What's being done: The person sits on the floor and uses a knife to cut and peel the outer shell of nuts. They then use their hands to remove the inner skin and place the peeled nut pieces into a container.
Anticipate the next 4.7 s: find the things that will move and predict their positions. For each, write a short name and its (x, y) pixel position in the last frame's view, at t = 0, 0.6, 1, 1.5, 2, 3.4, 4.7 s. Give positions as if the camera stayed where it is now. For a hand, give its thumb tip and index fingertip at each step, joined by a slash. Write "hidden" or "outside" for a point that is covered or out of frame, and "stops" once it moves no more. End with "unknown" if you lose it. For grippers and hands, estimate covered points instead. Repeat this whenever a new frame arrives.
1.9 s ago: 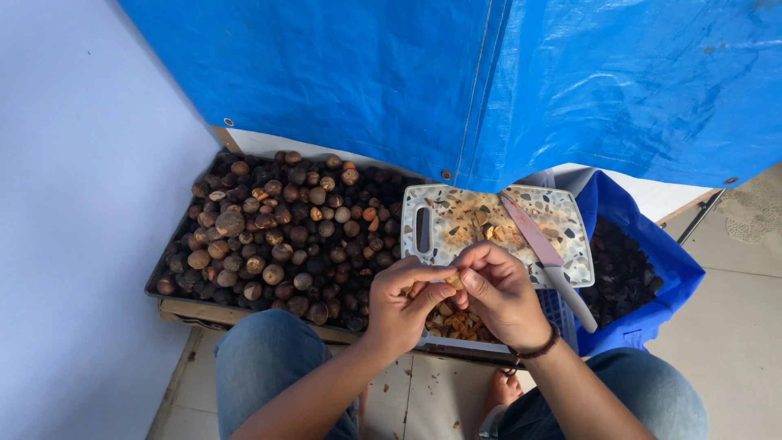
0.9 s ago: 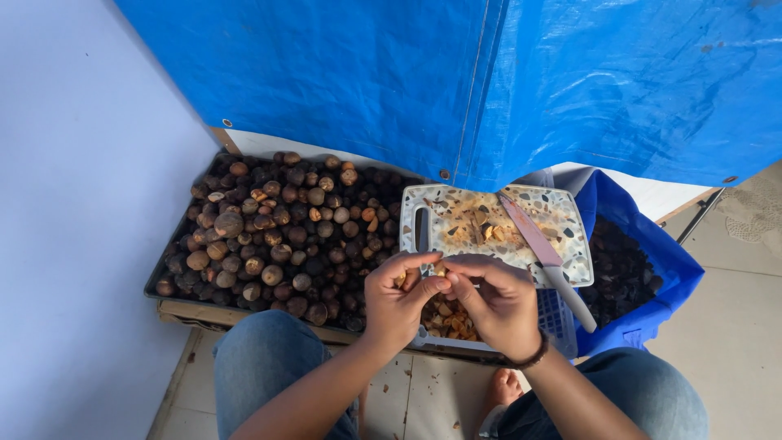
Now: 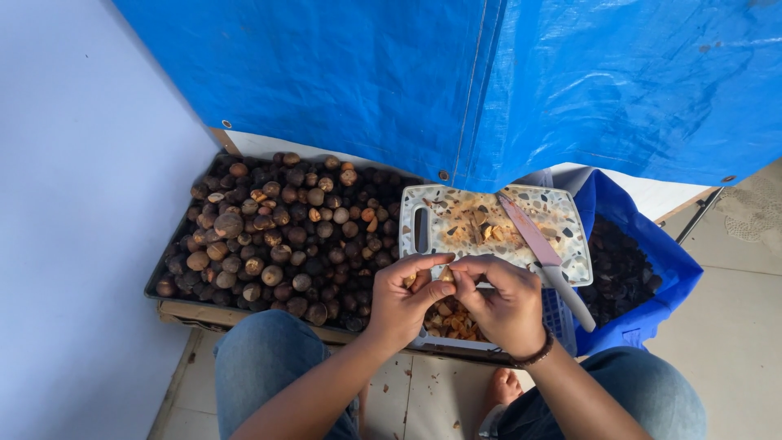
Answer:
pink-bladed knife with white handle: (547, 259) (534, 243) (534, 242) (527, 246) (494, 250) (479, 267) (469, 284)
small tan nut piece: (447, 275) (431, 270) (429, 252) (439, 263) (429, 252) (430, 257) (433, 263)
left hand: (457, 283)/(449, 258) (428, 271)/(445, 263) (426, 259)/(437, 241) (437, 267)/(443, 248) (428, 257)/(430, 238) (434, 261)/(431, 251) (442, 274)/(436, 259)
right hand: (455, 268)/(453, 268) (519, 249)/(535, 227) (534, 256)/(541, 232) (537, 260)/(531, 249) (498, 261)/(500, 250) (470, 271)/(492, 277) (466, 303)/(446, 255)

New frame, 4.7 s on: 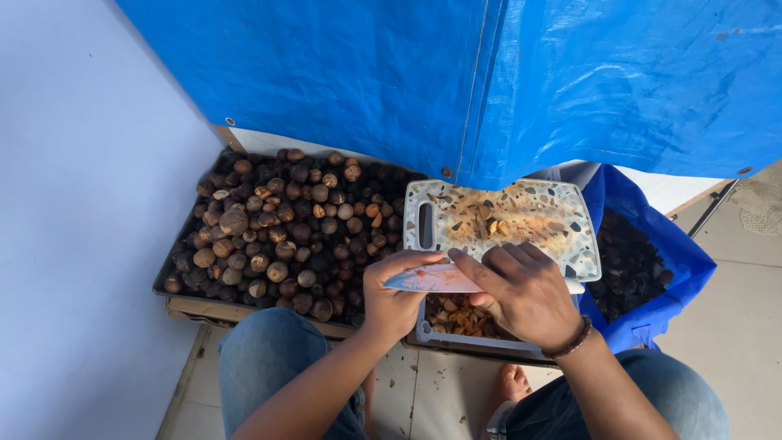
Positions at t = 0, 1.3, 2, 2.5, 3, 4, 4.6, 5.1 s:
pink-bladed knife with white handle: (472, 282) (478, 286) (478, 281) (479, 279) (477, 277) (482, 269) stops
left hand: (445, 272)/(439, 256) (435, 269)/(432, 252) (434, 265)/(435, 250) (437, 265)/(435, 249) (435, 266)/(431, 249) (436, 262)/(431, 247) (432, 263)/(427, 239) (436, 264)/(436, 250)
right hand: (469, 302)/(449, 253) (466, 298)/(458, 256) (468, 291)/(461, 253) (472, 289)/(460, 252) (469, 288)/(458, 252) (472, 280)/(467, 246) (473, 288)/(468, 256) (467, 282)/(467, 253)

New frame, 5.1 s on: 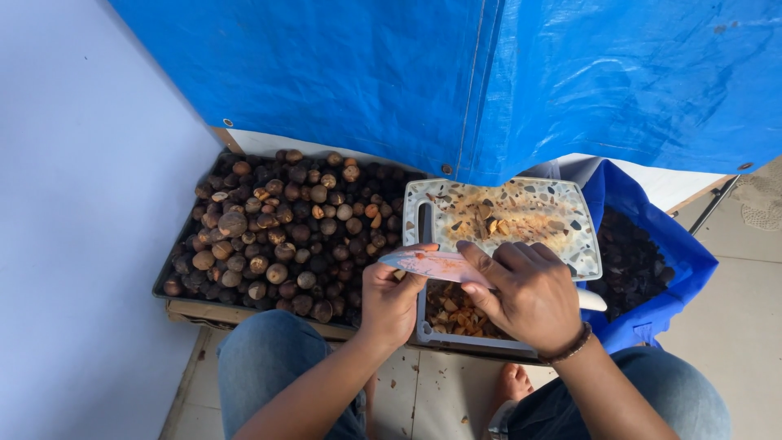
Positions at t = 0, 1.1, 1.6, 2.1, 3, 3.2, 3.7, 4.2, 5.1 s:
pink-bladed knife with white handle: (477, 273) (476, 278) (473, 274) (479, 268) (559, 241) (561, 243) (556, 242) (565, 253) (565, 253)
small tan nut piece: (423, 252) (428, 255) (423, 250) (432, 255) (446, 262) (463, 286) hidden hidden hidden
left hand: (433, 265)/(433, 251) (429, 263)/(429, 248) (423, 257)/(426, 244) (431, 259)/(439, 239) (440, 257)/(460, 264) (464, 291)/(466, 280) (432, 260)/(455, 240) (432, 258)/(442, 226) (449, 275)/(448, 252)
right hand: (464, 283)/(464, 254) (463, 289)/(461, 257) (457, 287)/(458, 250) (463, 276)/(466, 248) (545, 242)/(557, 223) (544, 248)/(555, 221) (536, 239)/(547, 212) (438, 289)/(446, 254) (467, 274)/(458, 274)

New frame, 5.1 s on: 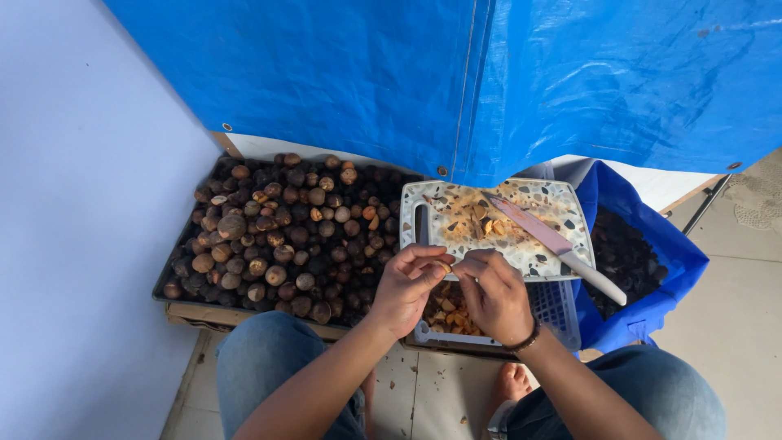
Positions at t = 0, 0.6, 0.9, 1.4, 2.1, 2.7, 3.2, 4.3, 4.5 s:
pink-bladed knife with white handle: (557, 246) (557, 246) (557, 246) (557, 246) (557, 246) (546, 237) (537, 241) (468, 276) (466, 278)
small tan nut piece: (445, 265) (444, 266) (446, 270) (450, 271) (446, 268) (431, 255) (424, 247) (429, 254) (428, 256)
left hand: (444, 270)/(443, 247) (445, 273)/(439, 244) (452, 280)/(445, 247) (450, 277)/(449, 254) (447, 280)/(446, 252) (429, 261)/(435, 243) (418, 255)/(423, 232) (430, 266)/(432, 239) (430, 267)/(431, 241)
right hand: (460, 266)/(452, 266) (470, 273)/(456, 268) (458, 280)/(450, 268) (454, 277)/(450, 273) (460, 274)/(461, 270) (531, 247)/(540, 223) (536, 261)/(534, 240) (468, 284)/(448, 254) (470, 285)/(446, 254)

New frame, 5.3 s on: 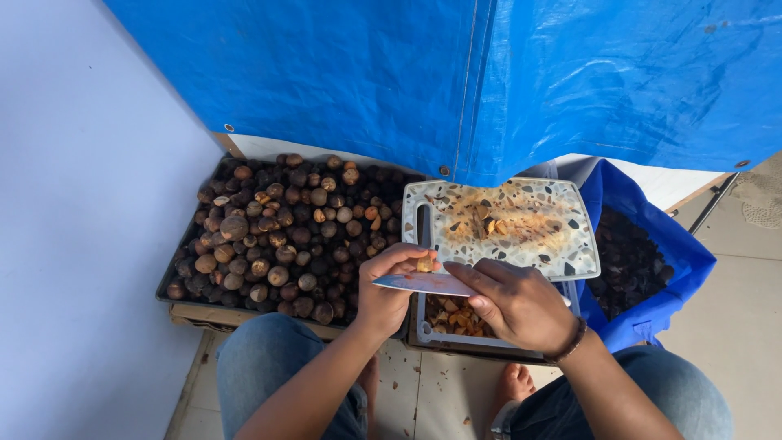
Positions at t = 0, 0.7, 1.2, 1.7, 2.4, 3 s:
right hand: (473, 292)/(447, 265) (468, 293)/(448, 257) (457, 293)/(449, 253) stops

